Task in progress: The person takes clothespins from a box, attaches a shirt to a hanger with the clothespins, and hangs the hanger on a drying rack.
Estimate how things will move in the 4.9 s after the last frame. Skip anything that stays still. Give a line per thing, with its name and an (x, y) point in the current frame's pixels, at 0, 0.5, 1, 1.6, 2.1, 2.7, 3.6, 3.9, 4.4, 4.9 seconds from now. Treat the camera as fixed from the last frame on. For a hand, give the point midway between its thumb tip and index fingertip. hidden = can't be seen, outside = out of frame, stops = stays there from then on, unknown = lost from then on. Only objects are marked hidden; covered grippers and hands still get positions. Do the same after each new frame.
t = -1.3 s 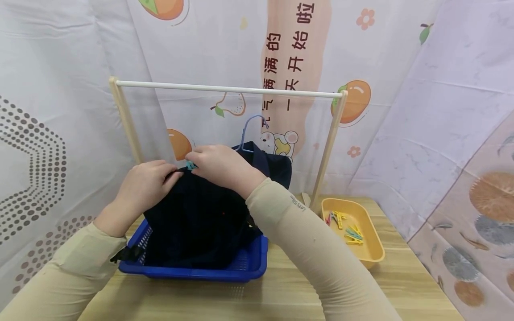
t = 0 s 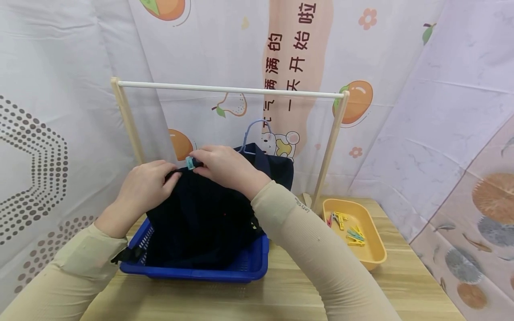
turquoise clothespin: (190, 163) (189, 164) (190, 166) (187, 166) (185, 166) (183, 167) (181, 166) stops
right hand: (187, 165) (186, 166) (187, 168) (189, 169) (202, 170) (227, 174) (263, 173) (274, 173) (292, 173) (310, 173)

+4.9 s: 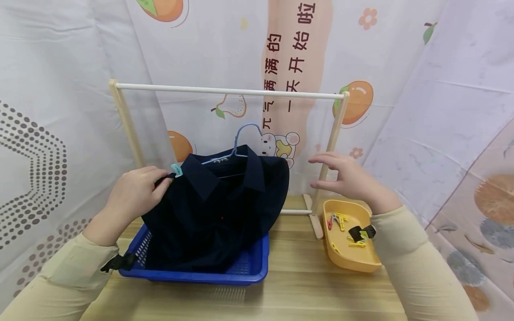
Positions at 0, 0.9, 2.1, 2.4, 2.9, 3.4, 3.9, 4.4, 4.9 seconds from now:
right hand: (310, 174) (332, 183) (345, 201) (345, 203) (347, 209) (348, 216) (348, 220) (349, 225) (349, 228)

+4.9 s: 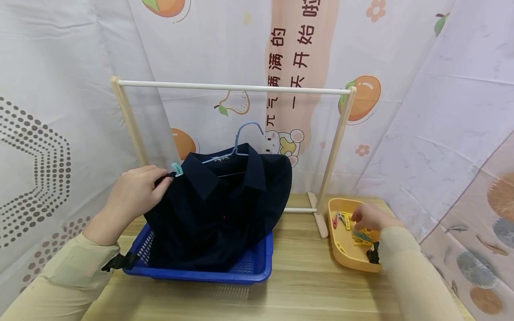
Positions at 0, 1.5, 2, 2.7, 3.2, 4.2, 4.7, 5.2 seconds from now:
right hand: (355, 227) (357, 234) (357, 236) (357, 236) (362, 238) (355, 238) stops

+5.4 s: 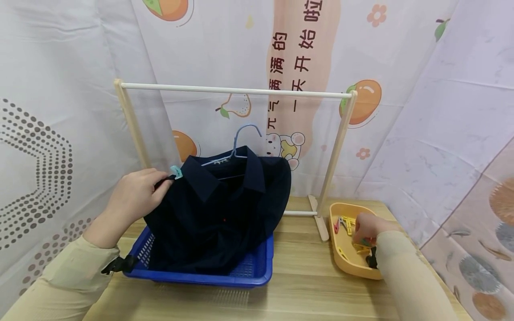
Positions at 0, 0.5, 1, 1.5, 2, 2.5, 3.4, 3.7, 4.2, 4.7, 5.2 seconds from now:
turquoise clothespin: (366, 241) (366, 239) (366, 235) (362, 229) (358, 222) (353, 213) (343, 198) (340, 193) (338, 185) (333, 175) (328, 166)
right hand: (360, 242) (358, 236) (362, 232) (359, 227) (356, 221) (353, 214) (344, 201) (343, 195) (342, 187) (338, 177) (332, 167)

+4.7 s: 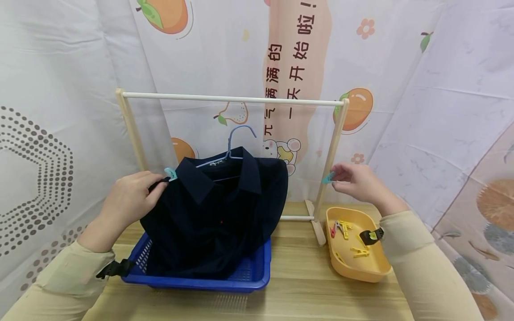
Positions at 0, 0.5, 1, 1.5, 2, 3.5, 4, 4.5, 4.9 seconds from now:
turquoise clothespin: (328, 178) (323, 170) (316, 158) (308, 155) (300, 156) (283, 159) (279, 160) (277, 161) (273, 166)
right hand: (332, 180) (326, 171) (321, 158) (313, 154) (304, 154) (288, 157) (284, 159) (282, 161) (278, 164)

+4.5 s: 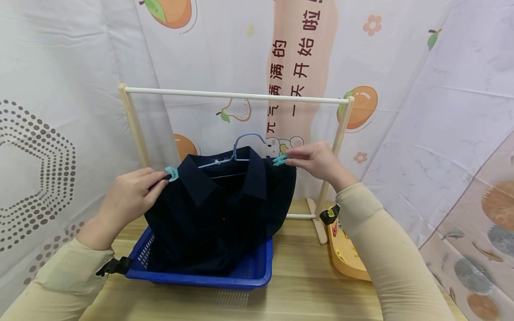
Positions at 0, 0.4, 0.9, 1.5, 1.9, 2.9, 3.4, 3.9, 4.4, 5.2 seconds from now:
blue wire hanger: (234, 158) (236, 159) (236, 160) (235, 159) (235, 159) (232, 157) (229, 155) (229, 154) (227, 154) (221, 152)
turquoise clothespin: (280, 160) (276, 164) (275, 164) (277, 162) (277, 162) (275, 158) (272, 157) (272, 156) (270, 156) (263, 155)
right hand: (285, 159) (281, 163) (279, 163) (281, 161) (281, 160) (296, 160) (303, 163) (308, 167) (307, 175) (296, 193)

